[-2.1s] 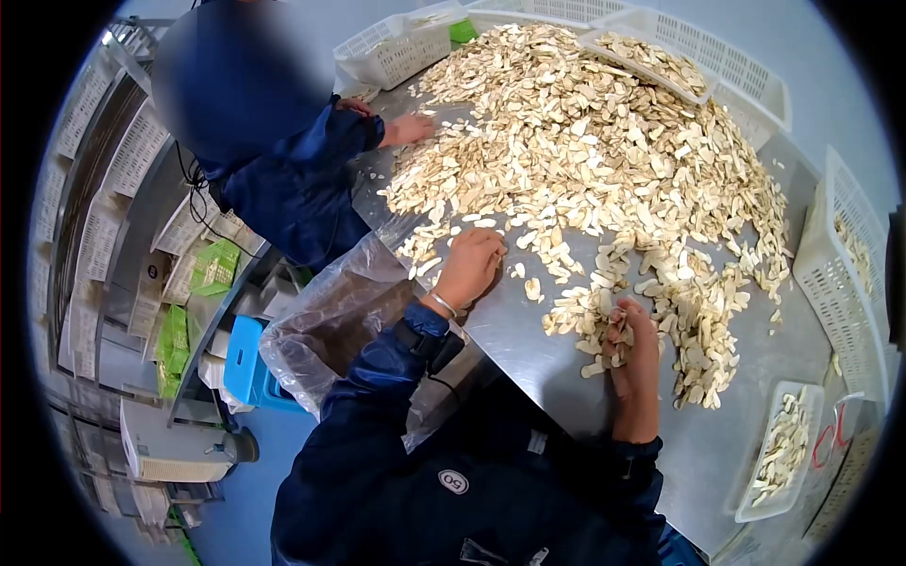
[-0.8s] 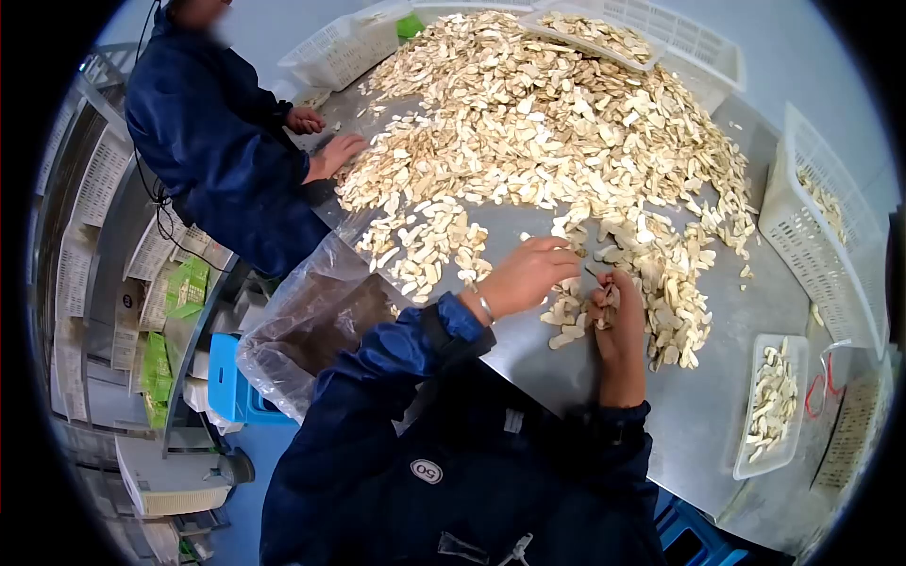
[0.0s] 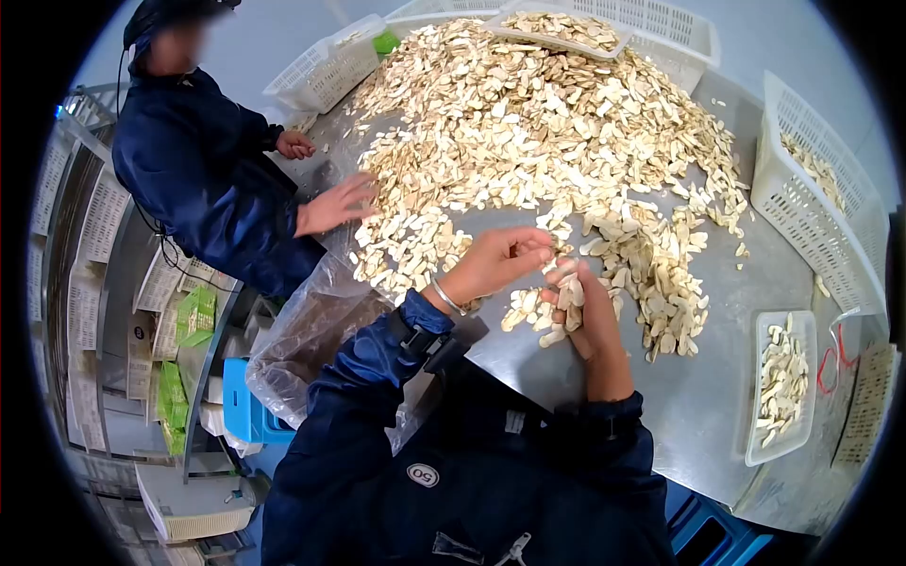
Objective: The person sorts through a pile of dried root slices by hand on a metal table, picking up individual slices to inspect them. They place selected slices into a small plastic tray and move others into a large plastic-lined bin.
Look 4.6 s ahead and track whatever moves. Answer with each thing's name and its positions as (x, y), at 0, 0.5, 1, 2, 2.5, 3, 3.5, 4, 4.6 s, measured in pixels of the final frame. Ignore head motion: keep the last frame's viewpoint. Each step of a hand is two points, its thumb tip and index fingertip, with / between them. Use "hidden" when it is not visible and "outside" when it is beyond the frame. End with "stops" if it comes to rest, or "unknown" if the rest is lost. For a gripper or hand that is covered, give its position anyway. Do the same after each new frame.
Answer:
handful of dried root slices: (571, 297) (580, 290) (561, 297) (553, 302) (553, 298) (559, 291) (774, 340) hidden hidden
left hand: (543, 252)/(549, 248) (528, 294)/(525, 282) (558, 299)/(553, 281) (545, 289)/(545, 287) (543, 291)/(544, 290) (537, 284)/(541, 281) (523, 301)/(530, 294) (517, 371)/(526, 369) (503, 368)/(519, 366)
right hand: (575, 267)/(561, 264) (599, 262)/(575, 264) (572, 267)/(561, 275) (547, 285)/(548, 282) (553, 280)/(552, 276) (542, 284)/(539, 272) (773, 320)/(771, 314) (626, 340)/(628, 326) (559, 328)/(564, 320)

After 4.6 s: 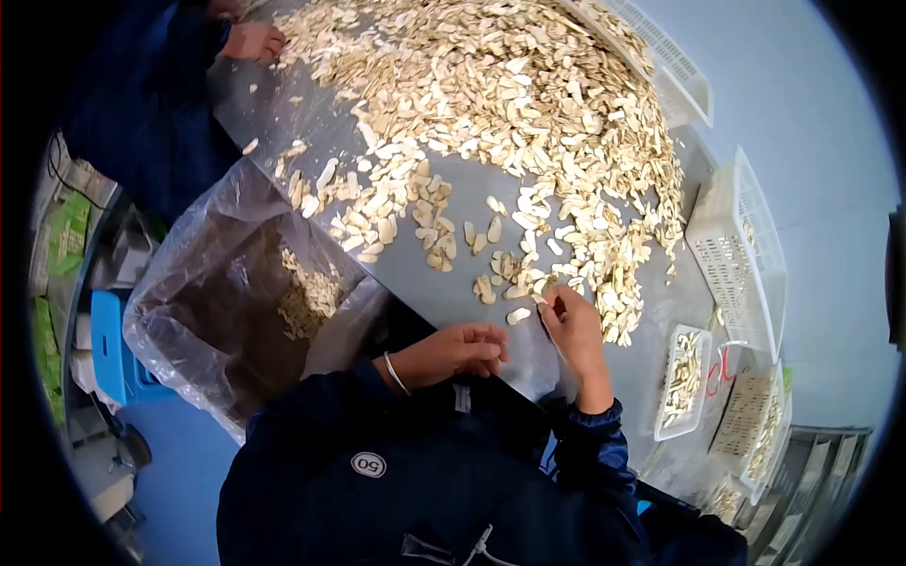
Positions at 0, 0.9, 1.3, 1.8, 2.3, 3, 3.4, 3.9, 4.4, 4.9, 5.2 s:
handful of dried root slices: hidden hidden hidden hidden hidden (507, 272) (513, 284) (511, 265) (509, 246) (513, 239) (511, 236)
left hand: (497, 347)/(507, 345) (483, 311)/(499, 311) (511, 340)/(525, 326) (508, 267)/(506, 266) (521, 279)/(532, 288) (517, 245)/(530, 251) (529, 271)/(540, 274) (523, 253)/(531, 254) (518, 244)/(523, 242) (514, 241)/(520, 235) (513, 241)/(513, 227)
right hand: (544, 309)/(550, 302) (549, 298)/(549, 282) (552, 278)/(551, 254) (502, 246)/(500, 222) (525, 218)/(520, 205) (542, 205)/(541, 196) (558, 193)/(553, 196) (528, 218)/(534, 218) (524, 251)/(530, 241) (532, 245)/(524, 234) (527, 244)/(523, 232)

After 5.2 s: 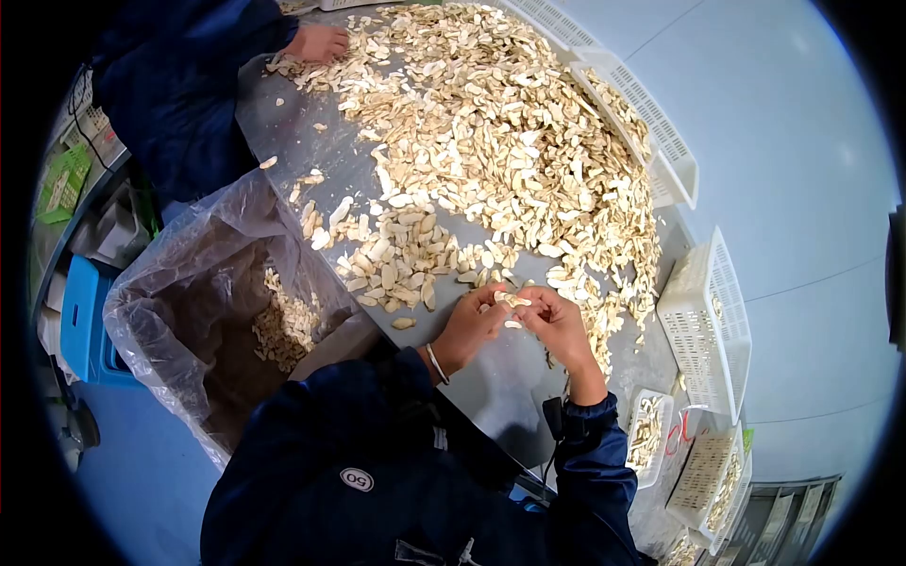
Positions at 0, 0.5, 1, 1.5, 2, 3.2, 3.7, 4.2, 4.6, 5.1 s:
handful of dried root slices: (507, 300) (508, 304) (507, 305) (503, 303) (492, 328) (496, 335) (494, 334) (493, 335) (495, 336) (497, 342)
pale dried root slice: hidden hidden hidden hidden hidden hidden hidden (502, 253) (531, 258) hidden
left hand: (508, 305)/(508, 292) (511, 312)/(510, 296) (510, 313)/(509, 297) (509, 309)/(507, 291) (505, 306)/(515, 314) (511, 311)/(520, 317) (510, 315)/(520, 319) (512, 321)/(522, 319) (510, 334)/(523, 324) (515, 329)/(525, 326)
right hand: (520, 309)/(518, 298) (519, 317)/(527, 300) (518, 318)/(527, 303) (540, 318)/(545, 301) (518, 284)/(521, 280) (523, 255)/(511, 249) (475, 260)/(476, 248) (510, 254)/(499, 245) (540, 257)/(527, 246) (525, 238)/(518, 235)

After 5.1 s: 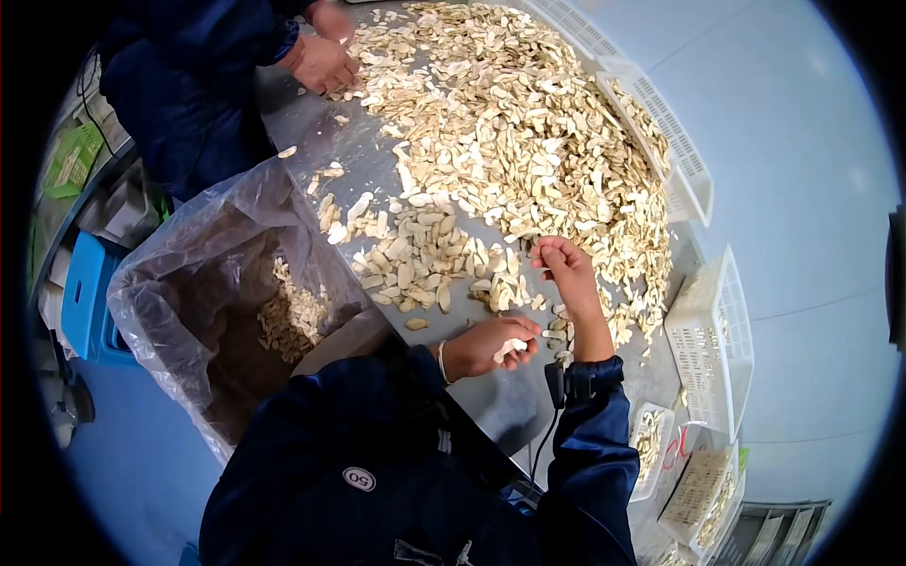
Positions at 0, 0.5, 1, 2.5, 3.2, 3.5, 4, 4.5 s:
handful of dried root slices: (510, 348) (505, 354) (507, 358) (508, 341) (520, 337) (512, 351) (505, 384) (509, 371)
left hand: (529, 336)/(538, 334) (529, 345)/(542, 342) (529, 350)/(541, 344) (528, 330)/(536, 328) (533, 325)/(533, 332) (536, 342)/(538, 345) (536, 383)/(541, 384) (538, 363)/(546, 365)
right hand: (544, 246)/(538, 242) (530, 247)/(521, 250) (542, 266)/(537, 258) (547, 327)/(546, 319) (546, 333)/(538, 339) (583, 303)/(581, 294) (549, 315)/(547, 304) (546, 315)/(543, 308)

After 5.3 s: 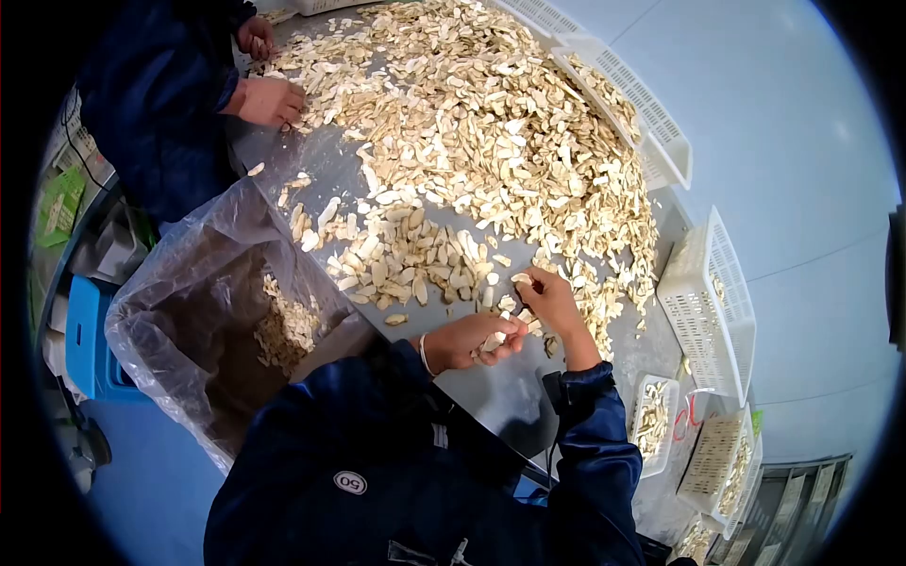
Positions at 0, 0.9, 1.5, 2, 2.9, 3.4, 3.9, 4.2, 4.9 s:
shallow clear plastic tray: (597, 93) (597, 93) (597, 93) (597, 93) (602, 69) (581, 40) (546, 12) (580, 86) (580, 86)
left hand: (512, 328)/(524, 334) (513, 327)/(524, 332) (513, 327)/(523, 333) (513, 338)/(522, 340) (518, 323)/(526, 337) (515, 328)/(524, 340) (502, 48)/(520, 54) outside (522, 324)/(531, 335)
right hand: (520, 284)/(523, 282) (533, 293)/(521, 289) (616, 169)/(606, 169) (637, 159)/(634, 158) (644, 122)/(639, 124) (621, 73)/(613, 75) (583, 33)/(572, 35) (582, 21)/(570, 23) (596, 85)/(601, 90)

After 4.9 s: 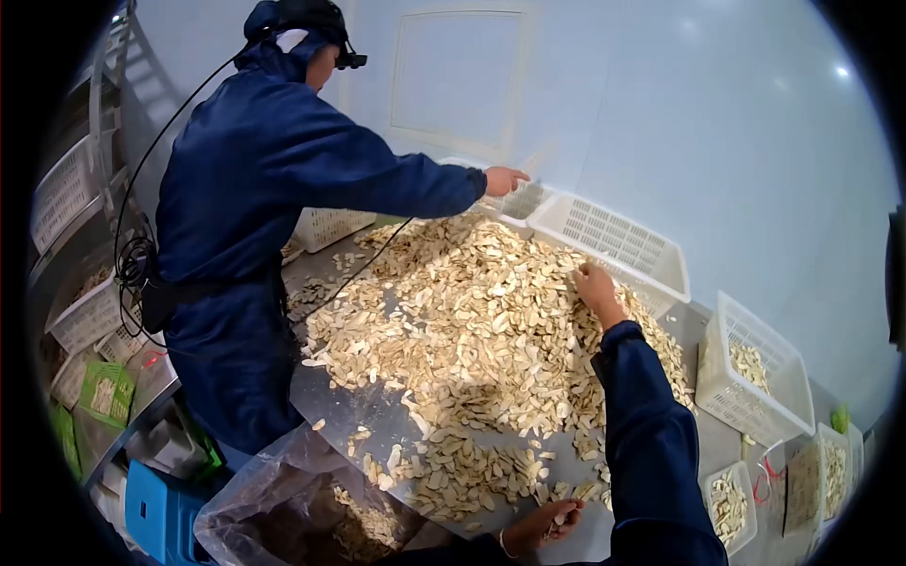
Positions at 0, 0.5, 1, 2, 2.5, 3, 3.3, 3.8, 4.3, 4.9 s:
few long dried root slices: hidden hidden hidden hidden (623, 370) (644, 416) (650, 419) (639, 419) (645, 418) hidden
right hand: (576, 270)/(582, 269) (540, 320)/(552, 298) (566, 376)/(569, 351) (610, 334)/(616, 318) (631, 359)/(620, 362) (658, 399)/(637, 399) (657, 409)/(642, 405) (652, 406)/(634, 402) (652, 411)/(635, 407) (604, 460)/(599, 453)

